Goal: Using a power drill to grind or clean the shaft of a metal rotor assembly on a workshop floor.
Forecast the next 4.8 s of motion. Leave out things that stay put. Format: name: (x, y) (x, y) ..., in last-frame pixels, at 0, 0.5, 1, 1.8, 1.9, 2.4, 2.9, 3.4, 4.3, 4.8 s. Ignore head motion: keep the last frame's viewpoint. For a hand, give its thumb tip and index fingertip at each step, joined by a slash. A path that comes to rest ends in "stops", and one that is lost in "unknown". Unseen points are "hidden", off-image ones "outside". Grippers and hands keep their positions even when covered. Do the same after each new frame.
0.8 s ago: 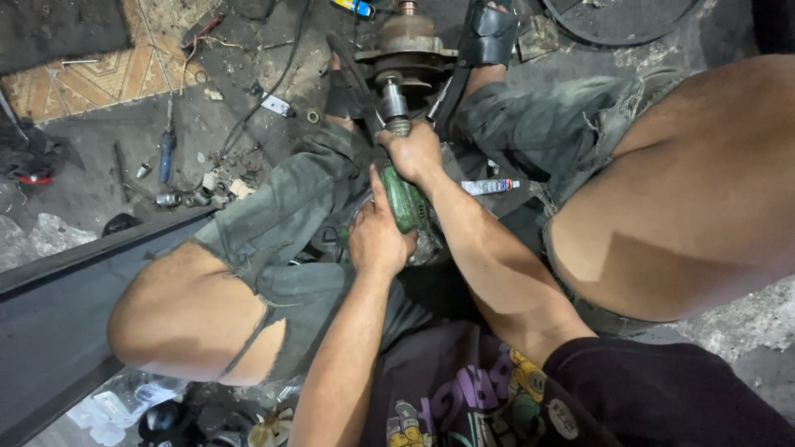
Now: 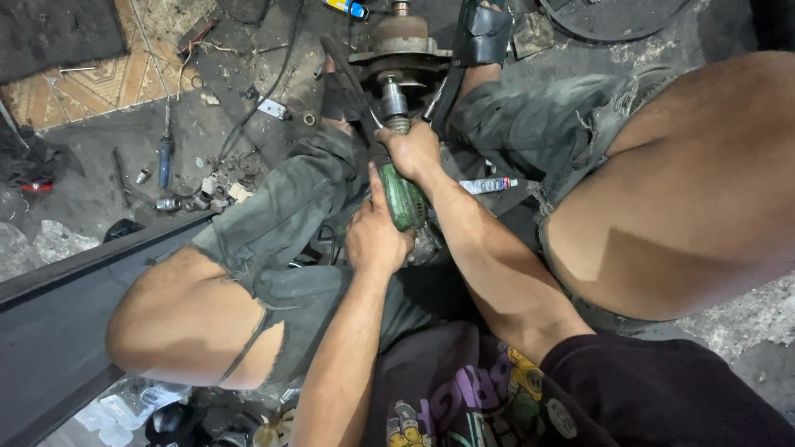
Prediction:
left hand: (412, 232)/(369, 168) (409, 233)/(368, 168) (409, 233)/(368, 167) (411, 232)/(370, 167) (410, 232)/(371, 168) (409, 231)/(370, 167) (409, 232)/(370, 168) (406, 234)/(375, 169) (432, 242)/(360, 170) (412, 239)/(379, 167)

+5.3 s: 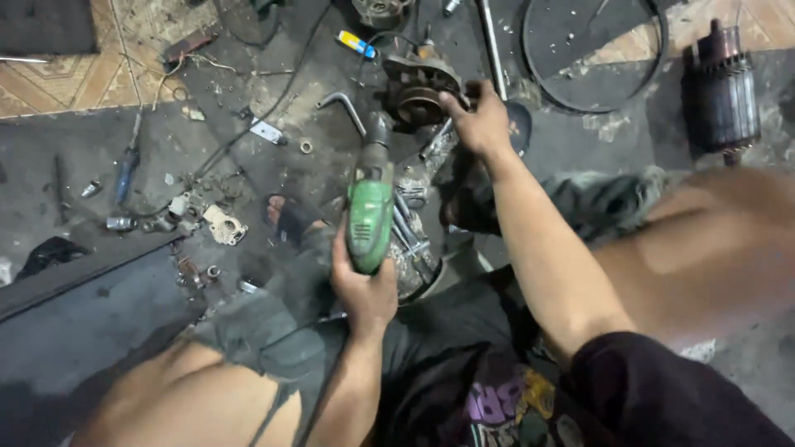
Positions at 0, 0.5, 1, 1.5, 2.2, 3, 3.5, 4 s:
green power drill: (370, 205) (361, 197) (365, 202) (385, 182) (382, 171) (377, 167) stops
left hand: (384, 260)/(353, 217) (381, 254)/(341, 216) (392, 256)/(345, 220) (400, 239)/(356, 193) (408, 211)/(363, 174) (402, 209)/(361, 175) (401, 207)/(361, 173) (403, 202)/(361, 170)
right hand: (448, 97)/(472, 88) (427, 93)/(439, 109) (450, 103)/(469, 113) (382, 131)/(380, 147) (377, 130)/(382, 143) (372, 126)/(377, 143) stops

